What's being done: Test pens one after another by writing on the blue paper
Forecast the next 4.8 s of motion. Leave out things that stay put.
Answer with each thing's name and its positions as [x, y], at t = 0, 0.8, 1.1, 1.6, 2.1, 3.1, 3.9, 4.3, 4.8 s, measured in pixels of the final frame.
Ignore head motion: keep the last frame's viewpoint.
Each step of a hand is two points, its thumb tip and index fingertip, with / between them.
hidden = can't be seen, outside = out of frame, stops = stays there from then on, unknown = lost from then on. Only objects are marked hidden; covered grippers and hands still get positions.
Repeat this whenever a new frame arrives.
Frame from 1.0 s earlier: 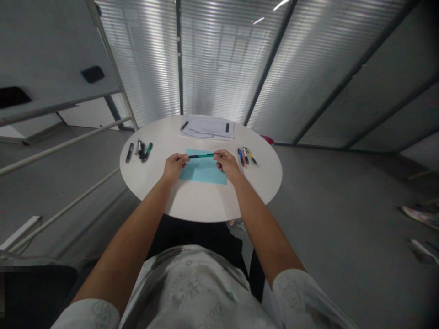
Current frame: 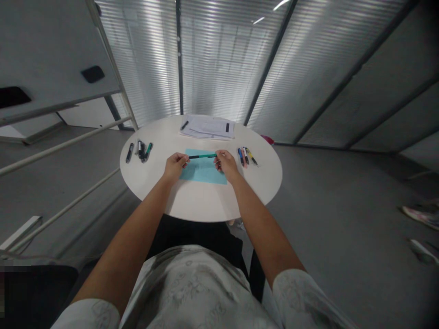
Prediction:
right hand: [216, 151]/[217, 154] [213, 154]/[215, 155] [214, 153]/[215, 157] [215, 153]/[214, 158] [215, 153]/[215, 160] [214, 155]/[214, 158] [210, 159]/[211, 158] [212, 158]/[213, 158] [217, 154]/[217, 155]

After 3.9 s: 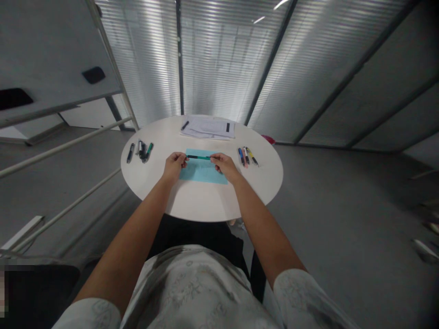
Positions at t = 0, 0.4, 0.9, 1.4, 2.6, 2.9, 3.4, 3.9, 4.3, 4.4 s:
green pen with black grip: [201, 157] [202, 156] [207, 153] [209, 152] [209, 155] stops
left hand: [185, 155]/[184, 157] [183, 154]/[182, 156] [184, 155]/[184, 155] [190, 161]/[188, 158] [187, 164]/[188, 156] [189, 163]/[190, 156] [192, 162]/[191, 158] [178, 162]/[177, 155] [183, 162]/[182, 159] [184, 163]/[183, 160]
right hand: [211, 159]/[211, 158] [213, 158]/[213, 158] [217, 154]/[218, 155] stops

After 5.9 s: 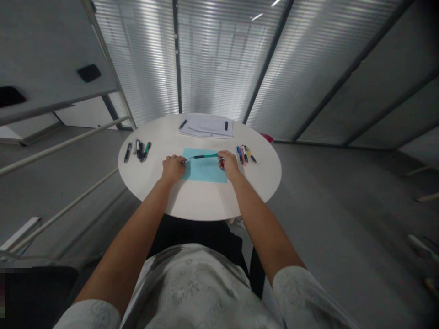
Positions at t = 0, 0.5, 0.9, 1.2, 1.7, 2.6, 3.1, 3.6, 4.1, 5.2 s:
green pen with black grip: [207, 156] [206, 157] [209, 155] [216, 151] [219, 152] [221, 151] [214, 158] [210, 154] [212, 157] [216, 158]
thin pen ink refill: hidden hidden [191, 158] [195, 154] [191, 153] [193, 155] [195, 159] [198, 160] [203, 153] [199, 161]
left hand: [184, 164]/[186, 161] [188, 164]/[188, 159] [189, 161]/[189, 161] [186, 158]/[186, 160] [184, 158]/[184, 161] [185, 160]/[185, 162] [187, 161]/[188, 161] [188, 161]/[188, 162] [190, 164]/[189, 163] [175, 160]/[177, 155]
right hand: [219, 154]/[219, 155] [218, 153]/[218, 155] [219, 153]/[220, 154] [229, 148]/[229, 150] [230, 146]/[229, 149] [222, 153]/[222, 150] [215, 161]/[213, 154] [208, 163]/[207, 160] [212, 159]/[212, 159] [225, 159]/[223, 156]

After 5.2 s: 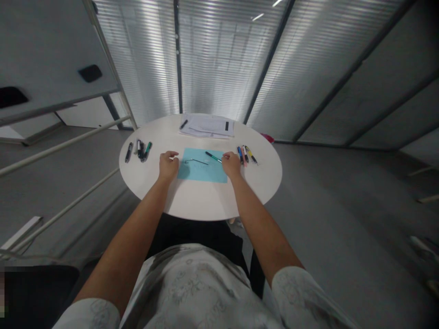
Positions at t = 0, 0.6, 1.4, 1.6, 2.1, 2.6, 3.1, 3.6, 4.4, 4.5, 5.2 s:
green pen with black grip: [216, 158] [216, 158] [216, 157] [217, 154] [214, 156] [209, 163] [211, 163] [209, 161] [204, 164] [206, 165] hidden
left hand: [175, 159]/[178, 155] [175, 160]/[178, 155] [176, 160]/[178, 155] [176, 160]/[178, 155] [176, 161]/[179, 156] [176, 161]/[179, 156] [176, 160]/[179, 156] [190, 163]/[191, 158] [195, 164]/[197, 163] [195, 163]/[195, 162] [191, 159]/[192, 161]
right hand: [225, 159]/[223, 156] [221, 161]/[220, 157] [218, 161]/[216, 159] [221, 158]/[219, 154] [218, 161]/[213, 154] [208, 166]/[205, 163] [213, 163]/[208, 160] [209, 161]/[205, 157] [202, 163]/[198, 160] [202, 162]/[199, 158] [201, 161]/[197, 150]

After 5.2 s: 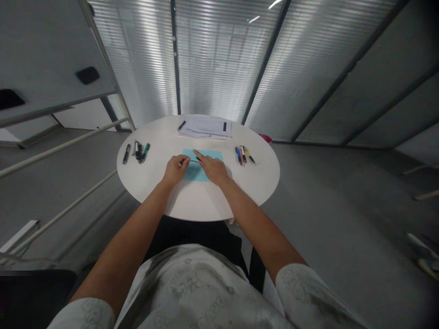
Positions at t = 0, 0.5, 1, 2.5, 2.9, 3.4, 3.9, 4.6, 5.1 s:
right hand: [199, 162]/[195, 151] [196, 165]/[194, 161] [196, 165]/[195, 163] [215, 149]/[212, 148] [219, 148]/[217, 145] [220, 148]/[220, 144] [225, 146]/[224, 143] [223, 147]/[224, 145] [220, 148]/[223, 146]

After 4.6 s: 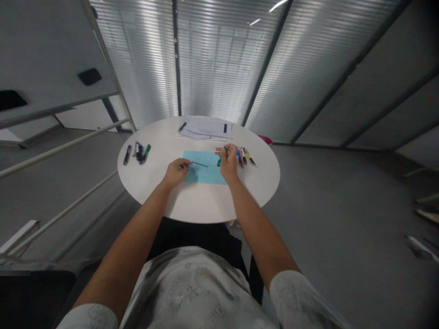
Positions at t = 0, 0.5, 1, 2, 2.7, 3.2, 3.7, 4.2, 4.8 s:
green pen with black grip: [222, 158] [221, 156] [218, 157] [210, 165] [200, 164] [201, 162] hidden hidden hidden
thin pen ink refill: [200, 164] [200, 164] [200, 164] [200, 164] [189, 159] [185, 158] [182, 156] [193, 155] hidden
left hand: [186, 169]/[192, 165] [186, 169]/[192, 165] [181, 167]/[186, 162] [181, 167]/[185, 163] [190, 161]/[191, 164] [186, 157]/[188, 161] [185, 155]/[186, 158] [193, 162]/[193, 164] [189, 167]/[193, 165]
right hand: [224, 149]/[225, 147] [221, 150]/[223, 148] [215, 156]/[213, 153] [208, 166]/[205, 164] [201, 165]/[196, 163] [196, 166]/[197, 162] [198, 164]/[195, 161] [201, 161]/[198, 158] [222, 150]/[217, 147]

